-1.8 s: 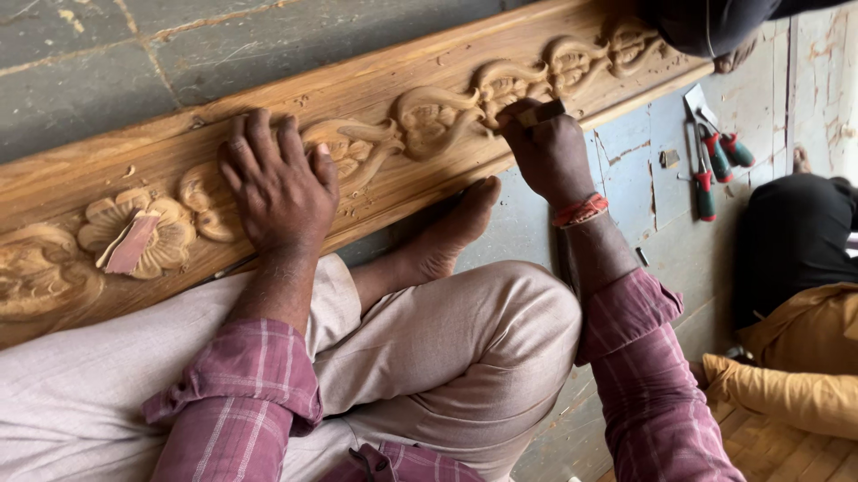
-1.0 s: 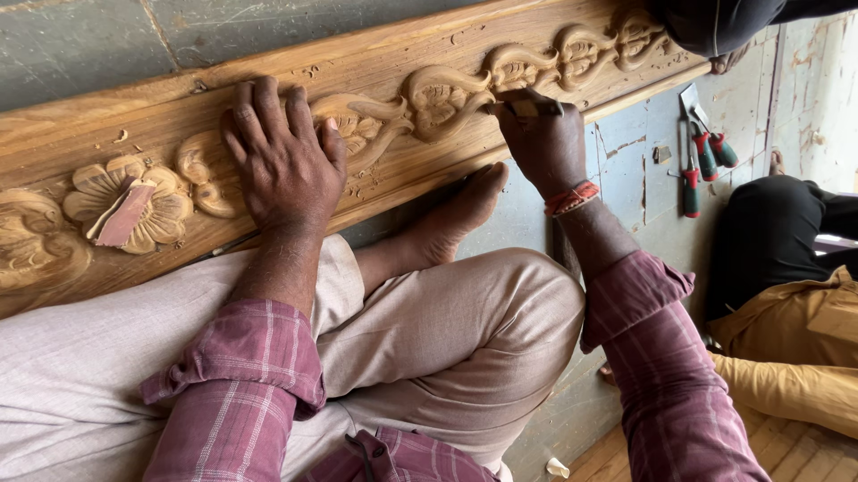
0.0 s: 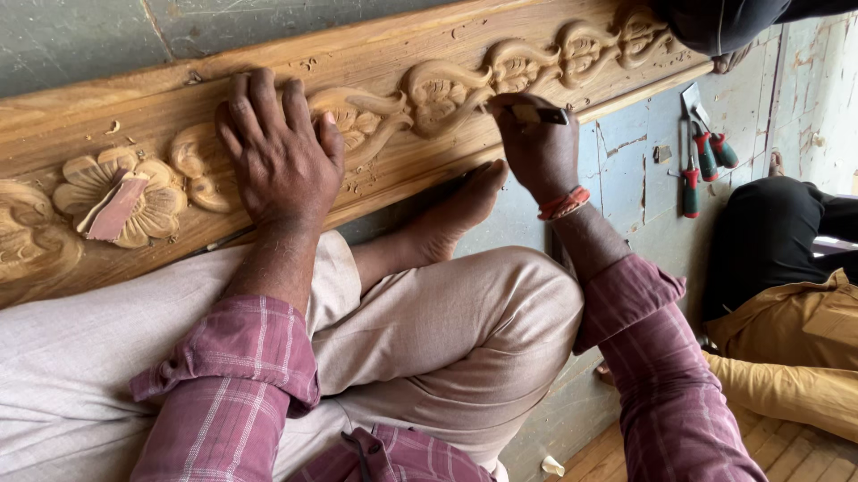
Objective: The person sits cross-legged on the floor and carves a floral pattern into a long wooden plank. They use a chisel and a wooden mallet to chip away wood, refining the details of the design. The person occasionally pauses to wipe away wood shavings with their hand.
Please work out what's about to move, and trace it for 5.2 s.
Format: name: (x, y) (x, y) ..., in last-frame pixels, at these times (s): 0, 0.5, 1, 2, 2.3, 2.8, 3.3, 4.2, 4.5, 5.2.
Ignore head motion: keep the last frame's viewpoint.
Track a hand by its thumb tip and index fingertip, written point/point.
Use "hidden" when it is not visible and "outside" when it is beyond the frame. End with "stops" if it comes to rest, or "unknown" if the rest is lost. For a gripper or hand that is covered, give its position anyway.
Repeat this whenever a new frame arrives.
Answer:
flat metal chisel: (528, 114) (530, 117) (512, 149) (556, 126) (582, 85) (580, 84) (532, 46) (552, 49) (566, 41) (555, 41)
left hand: (327, 115)/(288, 84) (321, 116)/(283, 85) (325, 115)/(289, 86) (329, 113)/(302, 82) (332, 112)/(308, 80) (339, 108)/(307, 80) (340, 108)/(309, 75) (346, 95)/(317, 62) (352, 69)/(324, 34) (352, 76)/(323, 41)
right hand: (500, 101)/(495, 96) (493, 110)/(489, 105) (473, 154)/(468, 139) (519, 133)/(513, 117) (542, 88)/(543, 88) (544, 92)/(545, 85) (497, 50)/(495, 42) (527, 46)/(529, 39) (537, 38)/(532, 29) (524, 34)/(522, 23)

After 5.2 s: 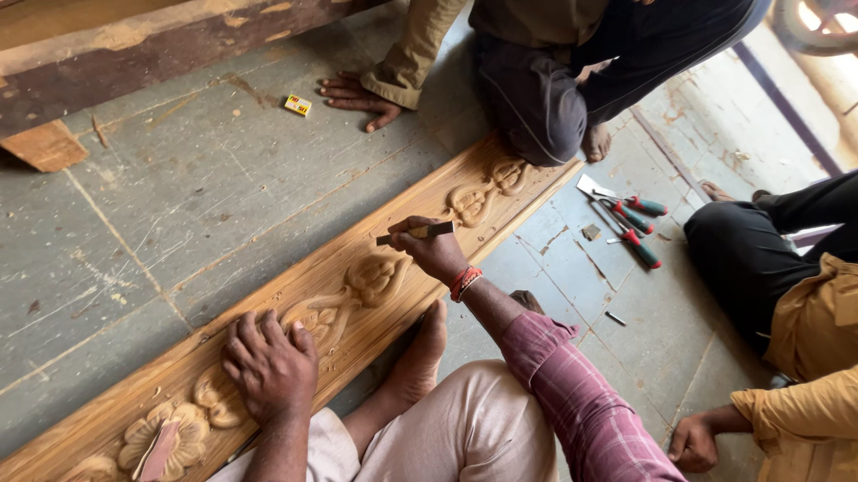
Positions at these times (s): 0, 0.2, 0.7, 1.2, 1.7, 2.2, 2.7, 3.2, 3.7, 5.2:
flat metal chisel: (417, 233) (410, 239) (414, 235) (433, 234) (362, 278) (376, 245) (381, 247) (404, 237) (410, 237) (361, 315)
left hand: (293, 326)/(268, 315) (294, 327)/(268, 317) (290, 333)/(265, 323) (293, 337)/(267, 328) (293, 340)/(268, 330) (293, 339)/(268, 329) (296, 340)/(270, 329) (296, 342)/(267, 331) (293, 342)/(265, 328) (354, 327)/(345, 314)
right hand: (394, 241)/(391, 234) (392, 246)/(391, 239) (395, 249)/(393, 241) (409, 243)/(406, 235) (343, 294)/(338, 286) (357, 267)/(355, 259) (359, 263)/(360, 259) (378, 247)/(380, 246) (385, 247)/(386, 244) (341, 328)/(349, 314)

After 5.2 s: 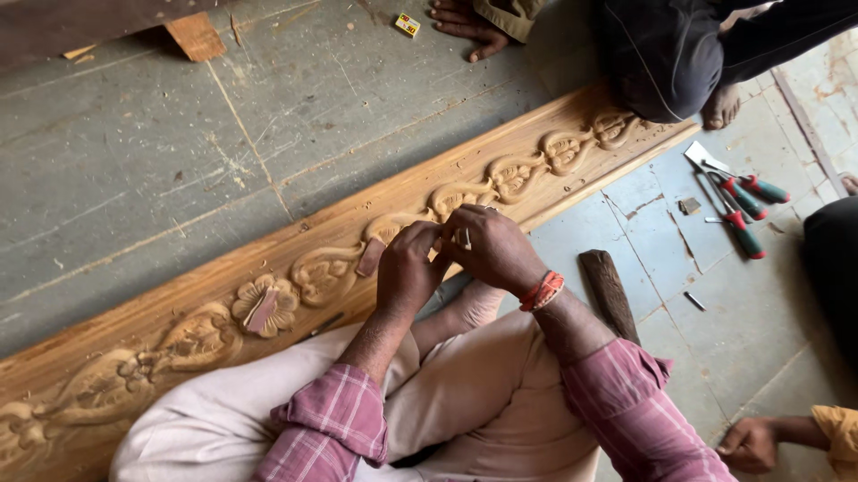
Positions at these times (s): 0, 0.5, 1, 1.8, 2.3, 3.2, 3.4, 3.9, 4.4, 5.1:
flat metal chisel: (459, 238) (418, 172) (401, 194) (401, 206) (384, 214) (397, 197) (397, 194) (389, 180) (400, 181) (391, 198)
left hand: (449, 250)/(444, 235) (429, 155)/(427, 156) (415, 189)/(404, 192) (401, 184)/(408, 184) (373, 203)/(400, 192) (387, 192)/(413, 177) (389, 189)/(409, 177) (386, 170)/(401, 168) (408, 174)/(418, 163) (389, 188)/(392, 190)
right hand: (439, 247)/(449, 235) (491, 192)/(491, 161) (494, 185)/(493, 157) (489, 183)/(488, 157) (521, 151)/(520, 141) outside outside (771, 399)/(764, 375) (595, 277)/(562, 280) (597, 260)/(564, 264)

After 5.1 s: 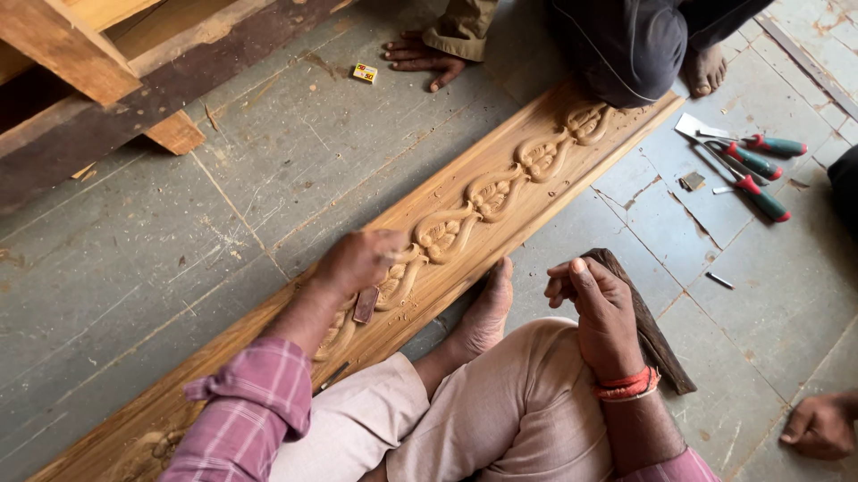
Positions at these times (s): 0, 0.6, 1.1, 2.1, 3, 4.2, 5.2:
flat metal chisel: (391, 257) (377, 257) (354, 261) (505, 321) (502, 228) (508, 217) (442, 292)
left hand: (388, 248)/(390, 249) (394, 244)/(377, 252) (380, 248)/(372, 246) (483, 321)/(471, 317) (371, 233)/(372, 231) (409, 275)/(395, 272) (389, 263)/(385, 264)
right hand: (578, 262)/(552, 275) (570, 263)/(548, 273) (577, 253)/(552, 263) (491, 333)/(498, 329) (484, 229)/(485, 225) (486, 232)/(483, 228) (436, 288)/(434, 286)

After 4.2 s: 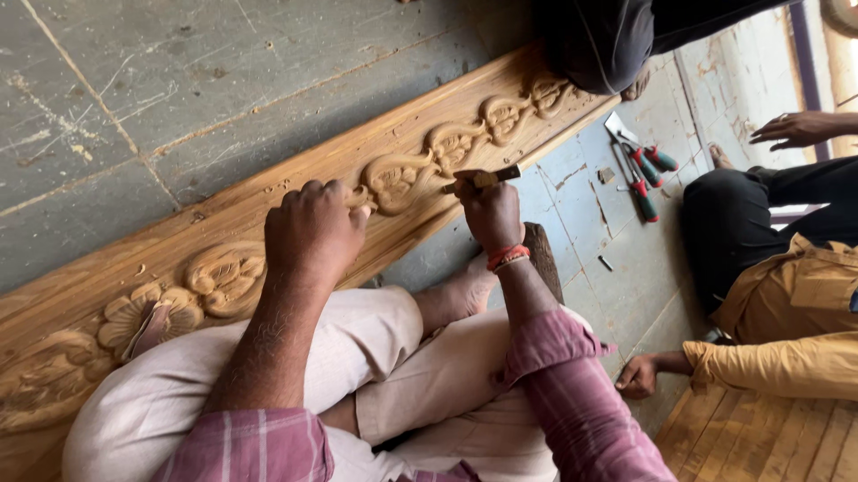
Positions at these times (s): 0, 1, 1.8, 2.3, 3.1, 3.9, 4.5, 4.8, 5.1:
flat metal chisel: (481, 179) (386, 243) (357, 247) (370, 213) (379, 255) (481, 197) (521, 174) (483, 183) (454, 170)
left hand: (360, 216)/(336, 204) (344, 196)/(335, 195) (331, 185)/(332, 167) (295, 174)/(292, 168) (338, 193)/(333, 185) (341, 211)/(332, 211) (376, 253)/(367, 205) (390, 265)/(377, 258) (404, 253)/(383, 244)
right hand: (450, 186)/(447, 181) (380, 237)/(375, 232) (359, 252)/(349, 234) (362, 231)/(356, 221) (384, 262)/(376, 249) (455, 198)/(450, 194) (494, 171)/(486, 165) (457, 182)/(452, 170) (432, 169)/(423, 155)

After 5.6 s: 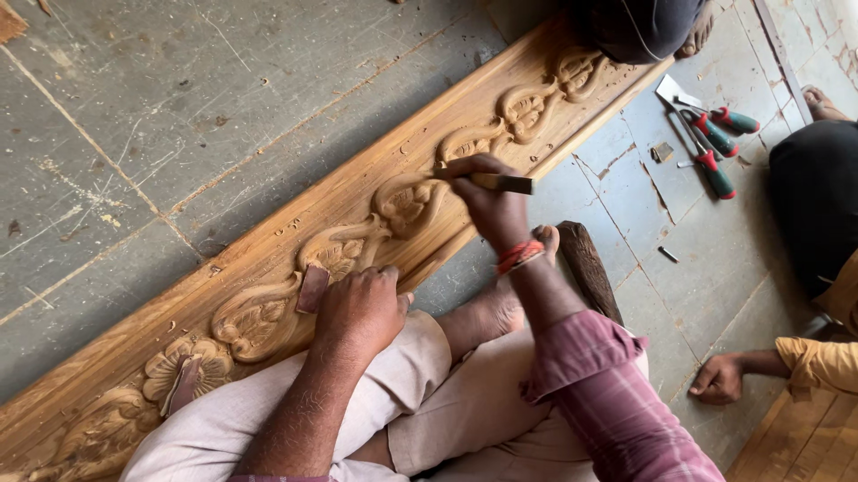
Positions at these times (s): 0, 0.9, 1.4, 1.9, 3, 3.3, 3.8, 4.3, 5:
flat metal chisel: (485, 181) (445, 107) (465, 85) (450, 80) (521, 175) (509, 188) (443, 115) (436, 103) (374, 99)
right hand: (450, 181)/(445, 171) (423, 121)/(424, 125) (428, 122)/(430, 123) (423, 124)/(427, 128) (503, 182)/(493, 174) (493, 191)/(486, 183) (431, 128)/(443, 137) (419, 120)/(435, 125) (376, 133)/(392, 129)

